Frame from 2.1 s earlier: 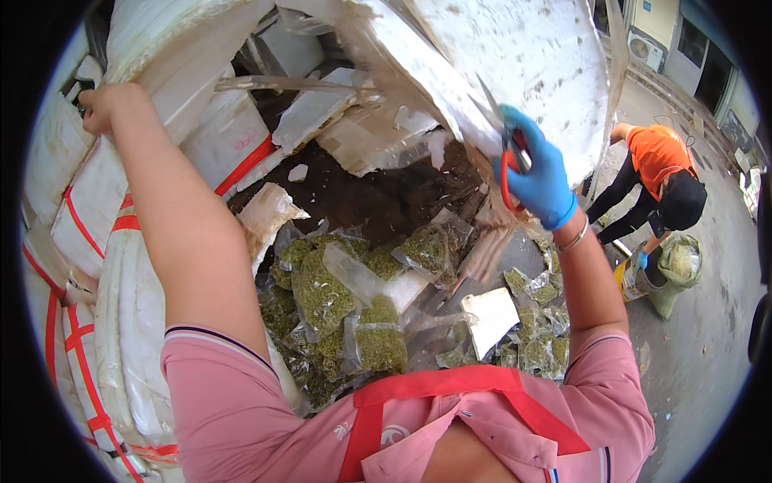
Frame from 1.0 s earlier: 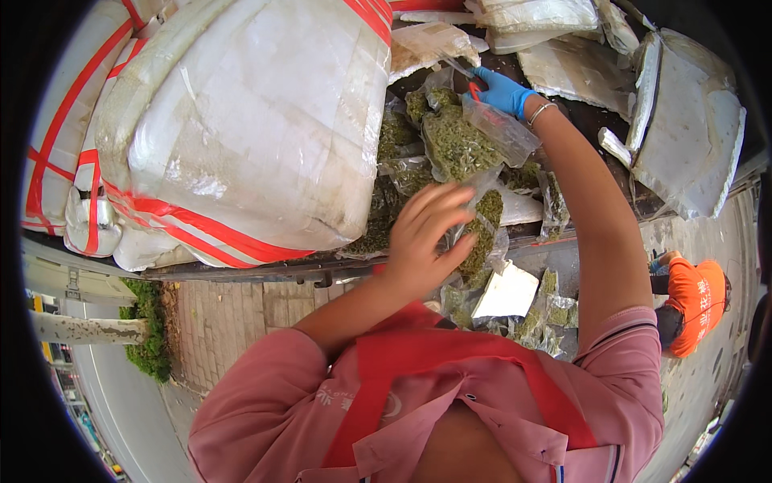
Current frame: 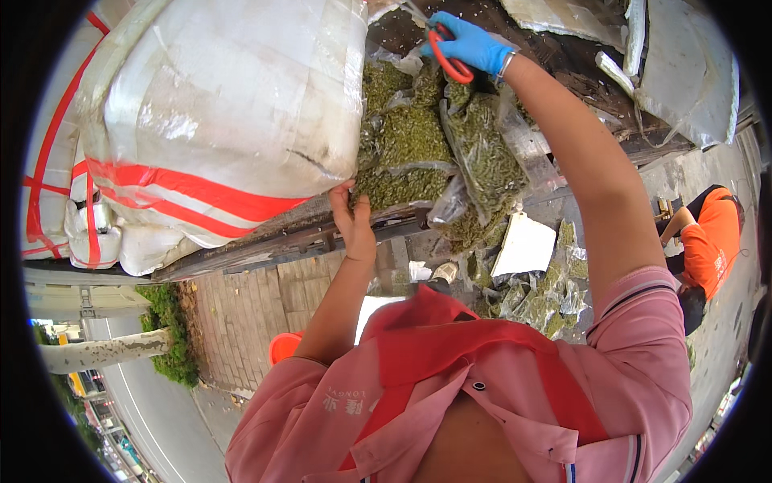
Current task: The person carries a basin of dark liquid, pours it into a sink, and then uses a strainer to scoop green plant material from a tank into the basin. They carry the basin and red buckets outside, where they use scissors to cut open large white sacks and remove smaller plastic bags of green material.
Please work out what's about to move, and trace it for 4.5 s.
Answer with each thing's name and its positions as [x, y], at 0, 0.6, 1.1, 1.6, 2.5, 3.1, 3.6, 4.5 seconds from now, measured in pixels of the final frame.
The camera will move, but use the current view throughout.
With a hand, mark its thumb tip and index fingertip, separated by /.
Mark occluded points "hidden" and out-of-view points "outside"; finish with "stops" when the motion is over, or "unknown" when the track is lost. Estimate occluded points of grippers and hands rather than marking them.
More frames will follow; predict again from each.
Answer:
red-handled scissors: [439, 43] [570, 162] [388, 55] [461, 140] [435, 164] [537, 169] [571, 54] outside
large cracked foam box with red tape: [229, 115] [229, 115] [239, 101] [252, 119] [227, 126] [247, 101] [172, 87] [234, 74]
bunch of plastic bags of green material: [464, 163] [484, 283] [484, 283] [484, 283] [484, 283] hidden hidden hidden
plastic bag of green material: [408, 139] [408, 139] [408, 139] [451, 176] hidden hidden hidden hidden
plastic bag of green material: hidden [377, 106] [377, 106] [377, 106] [377, 106] [483, 143] hidden hidden
left hand: [367, 199]/[358, 181] [376, 202]/[366, 186] [348, 170]/[331, 155] [493, 221]/[501, 198] [340, 202]/[280, 194] [388, 111]/[396, 77] [159, 126]/[143, 113] [129, 176]/[140, 150]
right hand: [430, 52]/[431, 33] [557, 179]/[565, 142] [369, 45]/[373, 36] [448, 148]/[443, 135] [414, 181]/[425, 126] [526, 164]/[540, 140] [529, 54]/[530, 5] outside

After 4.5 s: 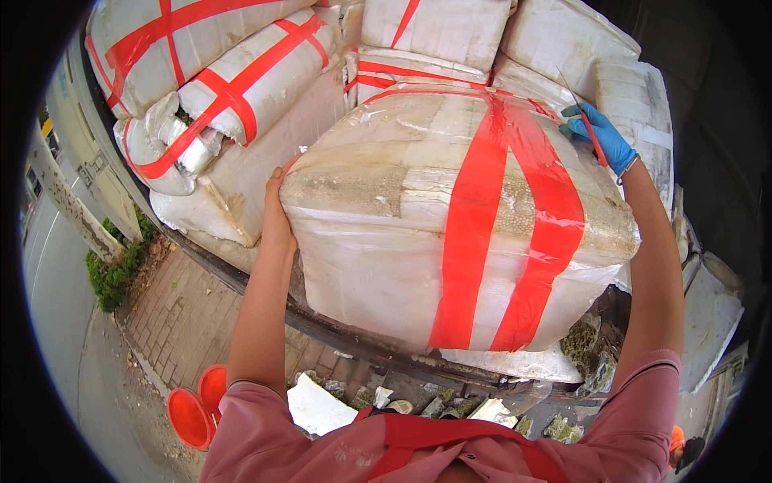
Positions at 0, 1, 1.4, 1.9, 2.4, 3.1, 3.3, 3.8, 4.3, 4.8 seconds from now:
red-handled scissors: [586, 121] [642, 222] [634, 171] [638, 192] [590, 238] [572, 133] [559, 114] [577, 128] [624, 216] [655, 379]
large cracked foam box with red tape: [458, 211] [484, 257] [473, 222] [480, 216] [410, 220] [426, 203] [423, 212] [418, 229] [423, 277] [491, 351]
left hand: [278, 170]/[304, 156] [278, 209]/[314, 197] [281, 169]/[317, 162] [284, 252]/[280, 217] [226, 199]/[220, 189] [257, 161]/[291, 163] [255, 167]/[289, 169] [235, 169]/[271, 165] [215, 186]/[248, 173] [202, 249]/[233, 225]
right hand: [571, 122]/[566, 117] [619, 221]/[617, 201] [616, 176]/[610, 158] [616, 184]/[614, 165] [557, 227]/[592, 186] [566, 114]/[568, 117] [552, 101]/[546, 107] [568, 115]/[561, 118] [614, 155]/[612, 153] [650, 361]/[658, 354]

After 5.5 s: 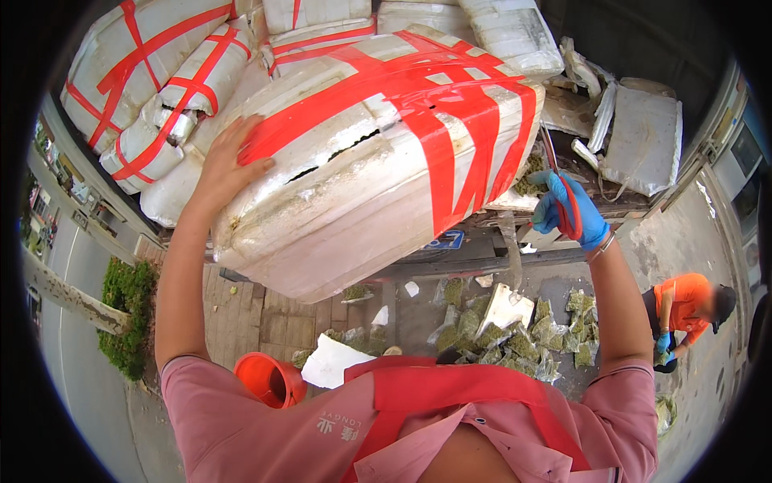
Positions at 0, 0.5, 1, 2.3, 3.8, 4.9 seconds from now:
red-handled scissors: [560, 187] [385, 202] [399, 155] [522, 89] [561, 79] [533, 84]
large cracked foam box with red tape: [380, 157] [341, 161] [333, 157] [325, 136] [409, 114] [408, 120]
left hand: [270, 164]/[261, 124] [341, 130]/[347, 105] [346, 126]/[354, 105] [389, 118]/[380, 113] [452, 94]/[447, 83] [447, 85]/[442, 84]
right hand: [553, 175]/[537, 179] [410, 177]/[340, 225] [427, 117]/[360, 165] [497, 89]/[536, 125] [563, 95]/[567, 88] [543, 101]/[535, 85]

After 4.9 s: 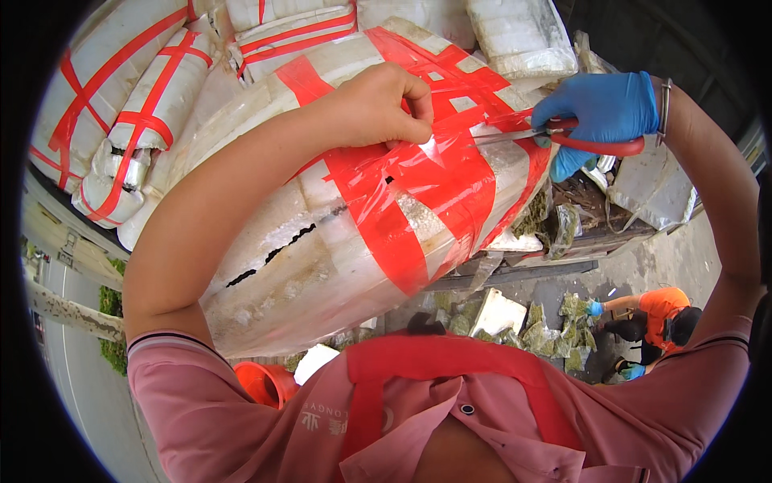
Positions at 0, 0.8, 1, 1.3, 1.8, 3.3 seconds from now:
red-handled scissors: [549, 132] [545, 126] [536, 134] [512, 135] [518, 121] hidden
large cracked foam box with red tape: [362, 193] [296, 198] [269, 212] [254, 235] [253, 256] [302, 290]
left hand: [420, 135]/[414, 131] [221, 292]/[211, 248] [221, 299]/[201, 261] [201, 284]/[191, 266] [164, 310]/[167, 298] [151, 266]/[162, 243]
right hand: [562, 164]/[551, 128] [554, 158]/[539, 139] [546, 173]/[540, 152] [524, 171]/[511, 142] [530, 157]/[513, 141] unknown

